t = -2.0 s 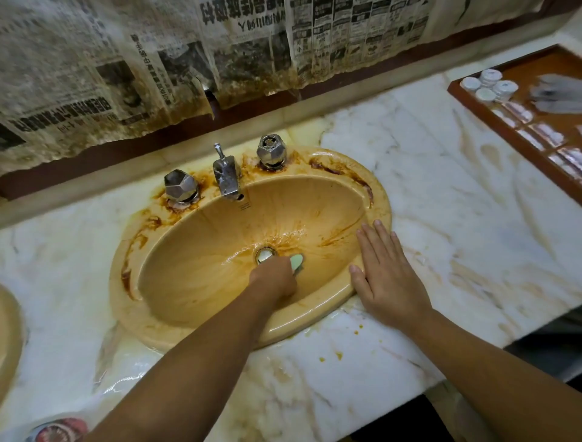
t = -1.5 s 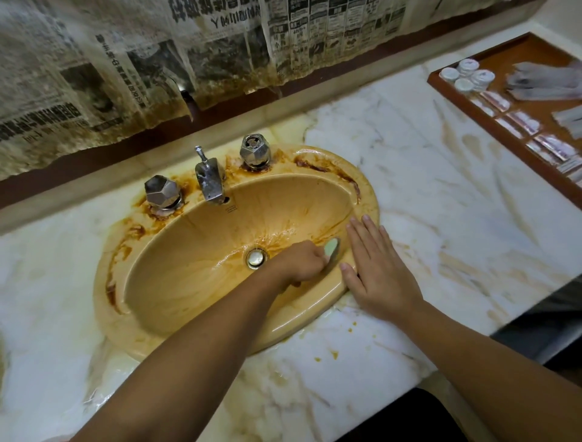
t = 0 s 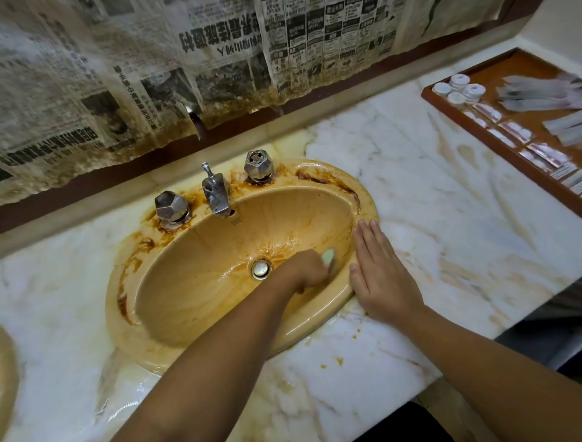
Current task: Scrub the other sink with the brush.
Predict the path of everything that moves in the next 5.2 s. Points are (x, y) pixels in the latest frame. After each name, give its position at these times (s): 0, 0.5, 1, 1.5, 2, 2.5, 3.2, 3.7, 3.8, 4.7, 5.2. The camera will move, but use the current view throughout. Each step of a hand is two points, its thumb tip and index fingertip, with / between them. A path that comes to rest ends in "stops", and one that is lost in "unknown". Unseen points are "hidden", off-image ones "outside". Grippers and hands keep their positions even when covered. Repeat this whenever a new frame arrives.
light green scrub brush: (326, 259) (344, 242) (325, 262) (277, 262) (317, 248) (317, 253) (311, 244) (322, 213) (308, 230) (309, 215) (290, 205)
left hand: (328, 261)/(320, 277) (343, 248)/(343, 266) (319, 269)/(314, 280) (270, 279)/(267, 265) (315, 256)/(309, 260) (319, 261)/(314, 272) (317, 241)/(315, 259) (323, 218)/(336, 227) (311, 228)/(320, 240) (310, 209)/(319, 219) (294, 202)/(304, 207)
right hand: (357, 263)/(360, 229) (356, 262)/(360, 229) (355, 263)/(358, 229) (352, 263)/(354, 233) (361, 235)/(355, 202) (362, 219)/(346, 191) (352, 201)/(330, 179) (341, 191)/(318, 173) (341, 192)/(318, 172) (326, 171)/(307, 153) (294, 150)/(275, 151)

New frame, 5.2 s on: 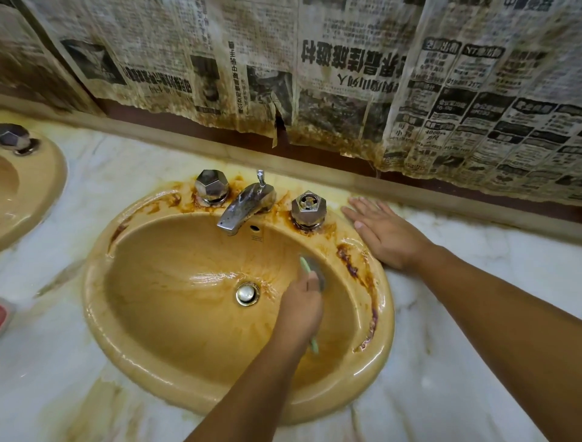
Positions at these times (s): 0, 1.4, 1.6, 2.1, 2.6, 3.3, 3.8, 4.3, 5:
light green scrub brush: (308, 270) (286, 285) (271, 249) (286, 281) (270, 264) (286, 279) (265, 249) (267, 259) (261, 240)
left hand: (312, 271)/(322, 283) (294, 288)/(287, 294) (278, 250)/(281, 255) (293, 282)/(285, 284) (275, 265)/(269, 271) (296, 276)/(292, 278) (269, 249)/(274, 258) (274, 263)/(262, 261) (271, 246)/(259, 242)
right hand: (359, 222)/(345, 205) (357, 220)/(343, 200) (358, 220)/(343, 200) (357, 220)/(343, 201) (357, 220)/(343, 201) (339, 219)/(326, 200) (331, 224)/(319, 201) (324, 227)/(315, 203) (322, 232)/(315, 207)

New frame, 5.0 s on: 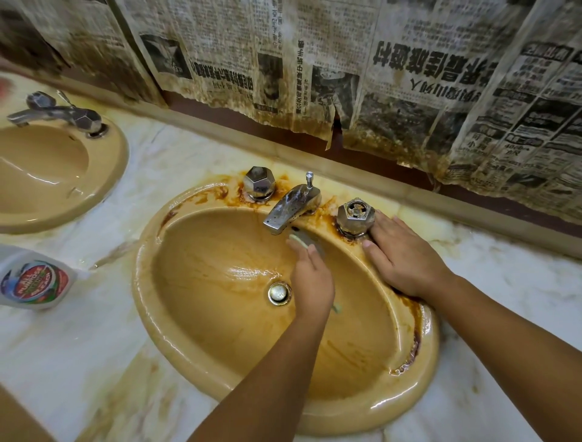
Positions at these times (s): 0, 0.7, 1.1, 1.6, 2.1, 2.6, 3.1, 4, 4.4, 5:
light green scrub brush: (301, 242) (304, 238) (310, 271) (286, 266) (294, 232) (289, 267) (274, 261) (268, 238) (300, 264) (321, 264)
left hand: (311, 249)/(299, 243) (315, 245)/(305, 240) (316, 276)/(299, 268) (288, 286)/(270, 260) (287, 236)/(288, 237) (297, 262)/(297, 265) (292, 263)/(285, 263) (277, 247)/(257, 239) (311, 266)/(312, 269) (328, 274)/(329, 274)
right hand: (367, 242)/(361, 215) (368, 243)/(360, 214) (368, 243)/(359, 212) (366, 242)/(359, 213) (365, 244)/(358, 216) (364, 243)/(357, 216) (365, 242)/(356, 217) (364, 241)/(357, 217) (379, 257)/(376, 223) (381, 255)/(377, 222)

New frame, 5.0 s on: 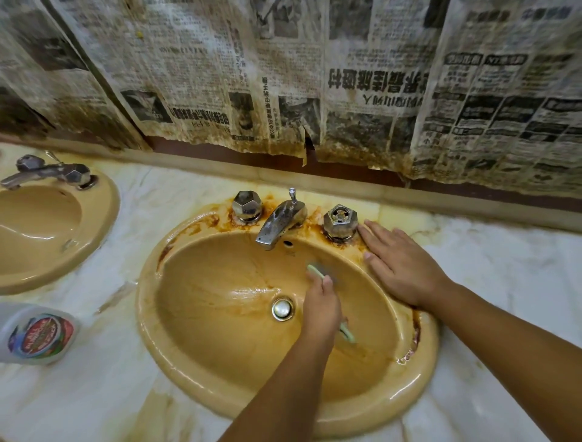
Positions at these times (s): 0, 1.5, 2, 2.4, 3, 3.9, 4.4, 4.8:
light green scrub brush: (317, 272) (338, 290) (371, 264) (377, 261) (395, 286) (380, 249) (396, 272) (408, 292)
left hand: (325, 281)/(326, 281) (340, 298)/(333, 277) (364, 268)/(367, 239) (361, 270)/(371, 245) (378, 287)/(380, 272) (361, 256)/(372, 238) (383, 275)/(383, 266) (390, 292)/(395, 282)
right hand: (368, 252)/(361, 223) (387, 269)/(380, 242) (413, 301)/(412, 267) (414, 313)/(424, 277) (419, 348)/(438, 313) (415, 354)/(437, 318) (421, 362)/(444, 331) (419, 396)/(447, 362)

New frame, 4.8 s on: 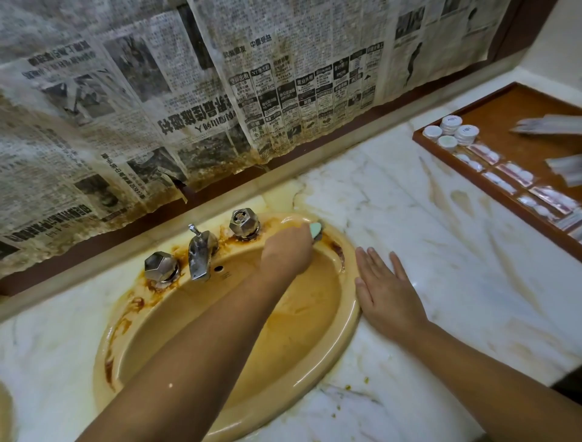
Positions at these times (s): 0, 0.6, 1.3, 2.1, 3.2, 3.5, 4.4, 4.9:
light green scrub brush: (315, 231) (346, 249) (355, 261) (339, 244) (289, 222) (291, 215) (360, 273) (351, 322)
left hand: (306, 239)/(304, 231) (341, 257)/(336, 251) (347, 268)/(345, 253) (336, 251)/(331, 240) (283, 231)/(275, 226) (291, 221)/(282, 220) (357, 279)/(347, 267) (350, 341)/(334, 315)
right hand: (362, 279)/(361, 250) (365, 289)/(367, 261) (371, 295)/(366, 264) (364, 283)/(364, 257) (346, 254)/(338, 227) (347, 253)/(337, 225) (374, 286)/(365, 258) (376, 341)/(356, 332)

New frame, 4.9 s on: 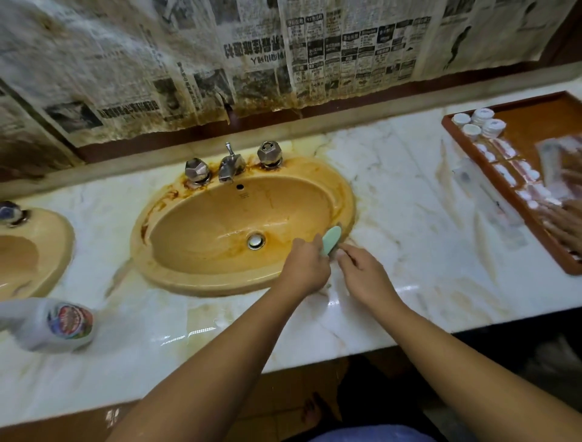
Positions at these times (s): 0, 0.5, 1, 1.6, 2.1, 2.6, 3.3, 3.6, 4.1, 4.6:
light green scrub brush: (330, 241) (320, 243) (317, 248) (301, 253) (272, 267) (265, 269) (201, 286) (196, 283) (191, 285) (170, 292)
left hand: (324, 252)/(319, 235) (296, 266)/(308, 258) (270, 262)/(274, 268) (241, 265)/(245, 280) (227, 267)/(215, 288) (217, 271)/(213, 287) (178, 285)/(191, 268) (175, 287)/(180, 266) (156, 299)/(143, 274) (141, 298)/(132, 275)
right hand: (343, 251)/(330, 245) (335, 255)/(321, 234) (328, 250)/(313, 241) (311, 260)/(300, 248) (286, 276)/(276, 257) (276, 289)/(268, 256) (212, 301)/(206, 280) (204, 296)/(199, 277) (200, 292)/(195, 275) (208, 299)/(179, 287)

